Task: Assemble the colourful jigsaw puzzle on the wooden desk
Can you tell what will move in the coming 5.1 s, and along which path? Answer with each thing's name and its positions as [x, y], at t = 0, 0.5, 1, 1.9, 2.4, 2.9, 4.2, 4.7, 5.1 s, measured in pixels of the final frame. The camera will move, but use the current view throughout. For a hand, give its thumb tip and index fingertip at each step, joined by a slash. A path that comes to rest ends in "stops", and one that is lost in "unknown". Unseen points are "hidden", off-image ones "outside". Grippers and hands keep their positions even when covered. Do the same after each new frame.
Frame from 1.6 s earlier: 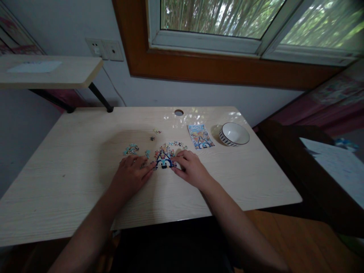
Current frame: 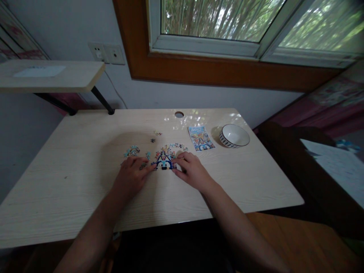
left hand: [147, 171]/[156, 166] [147, 171]/[156, 166] [147, 171]/[156, 166] [147, 171]/[156, 165] [145, 171]/[156, 165] [143, 171]/[156, 166] [120, 158]/[123, 147] [124, 157]/[126, 152] [136, 161]/[138, 156]
right hand: [174, 171]/[171, 161] [174, 170]/[171, 161] [175, 169]/[171, 161] [175, 169]/[171, 161] [175, 169]/[171, 161] [175, 169]/[171, 161] [181, 162]/[175, 158] [185, 160]/[179, 158] [184, 160]/[179, 157]

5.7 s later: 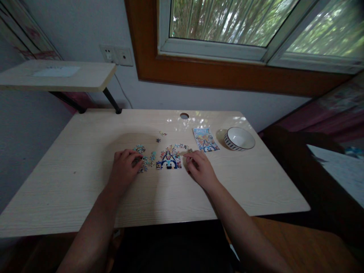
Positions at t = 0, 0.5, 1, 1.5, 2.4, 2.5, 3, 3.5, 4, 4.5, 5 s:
small multicoloured jigsaw piece: hidden [142, 160] [144, 157] [163, 157] [171, 157] [170, 157] [169, 158] [168, 160] [166, 161] [161, 162] [161, 163]
left hand: [142, 161]/[141, 158] [145, 163]/[145, 160] [144, 159]/[143, 154] [162, 162]/[165, 156] [168, 157]/[169, 156] [167, 157]/[169, 155] [168, 160]/[168, 156] [166, 161]/[165, 159] [164, 160]/[163, 161] [160, 162]/[160, 162] [160, 165]/[161, 165]
right hand: [188, 161]/[183, 157] [188, 161]/[183, 158] [188, 161]/[182, 158] [186, 162]/[181, 160] [171, 163]/[169, 164] [170, 162]/[169, 164] [173, 158]/[170, 160] [169, 163]/[167, 160] [169, 166]/[169, 162] [166, 171]/[168, 168] [166, 171]/[168, 169]

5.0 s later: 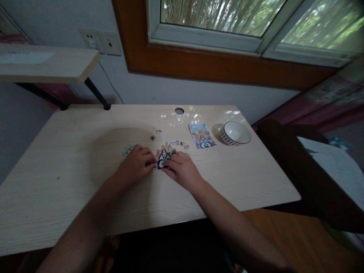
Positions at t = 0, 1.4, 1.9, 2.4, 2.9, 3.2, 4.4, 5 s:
left hand: [155, 164]/[156, 164] [158, 165]/[157, 165] [158, 165]/[157, 164] [158, 162]/[157, 161] [153, 154]/[153, 154] [150, 152]/[151, 153] stops
right hand: [162, 170]/[163, 167] [164, 167]/[164, 166] [164, 168]/[163, 166] [177, 156]/[171, 153] [186, 150]/[181, 145] stops

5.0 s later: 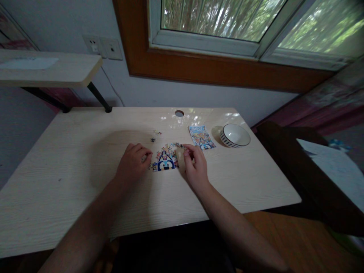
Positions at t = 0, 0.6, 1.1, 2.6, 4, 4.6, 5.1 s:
left hand: [150, 154]/[151, 156] [153, 156]/[152, 157] [161, 167]/[160, 154] [157, 160]/[156, 151] [123, 144]/[129, 139] [125, 146]/[131, 139] [127, 147]/[135, 142]
right hand: [186, 153]/[182, 147] [186, 153]/[183, 147] [182, 155]/[178, 147] [194, 153]/[193, 147] [190, 154]/[190, 146] [190, 155]/[189, 146] [188, 156]/[185, 150]

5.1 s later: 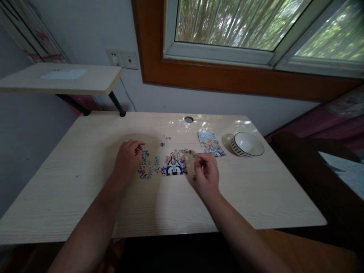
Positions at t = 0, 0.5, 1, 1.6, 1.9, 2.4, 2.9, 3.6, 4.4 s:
left hand: [138, 150]/[145, 146] [139, 151]/[147, 147] [139, 150]/[147, 147] [140, 151]/[147, 149] [141, 151]/[148, 149] [142, 151]/[148, 150] [142, 152]/[149, 151] [145, 165]/[150, 163] [143, 175]/[143, 176]
right hand: [197, 162]/[195, 157] [195, 164]/[190, 162] [194, 164]/[188, 162] [192, 165]/[186, 164] [191, 167]/[184, 166] [188, 170]/[180, 168] [187, 171]/[178, 170] [188, 169]/[180, 168] [188, 167]/[181, 167]

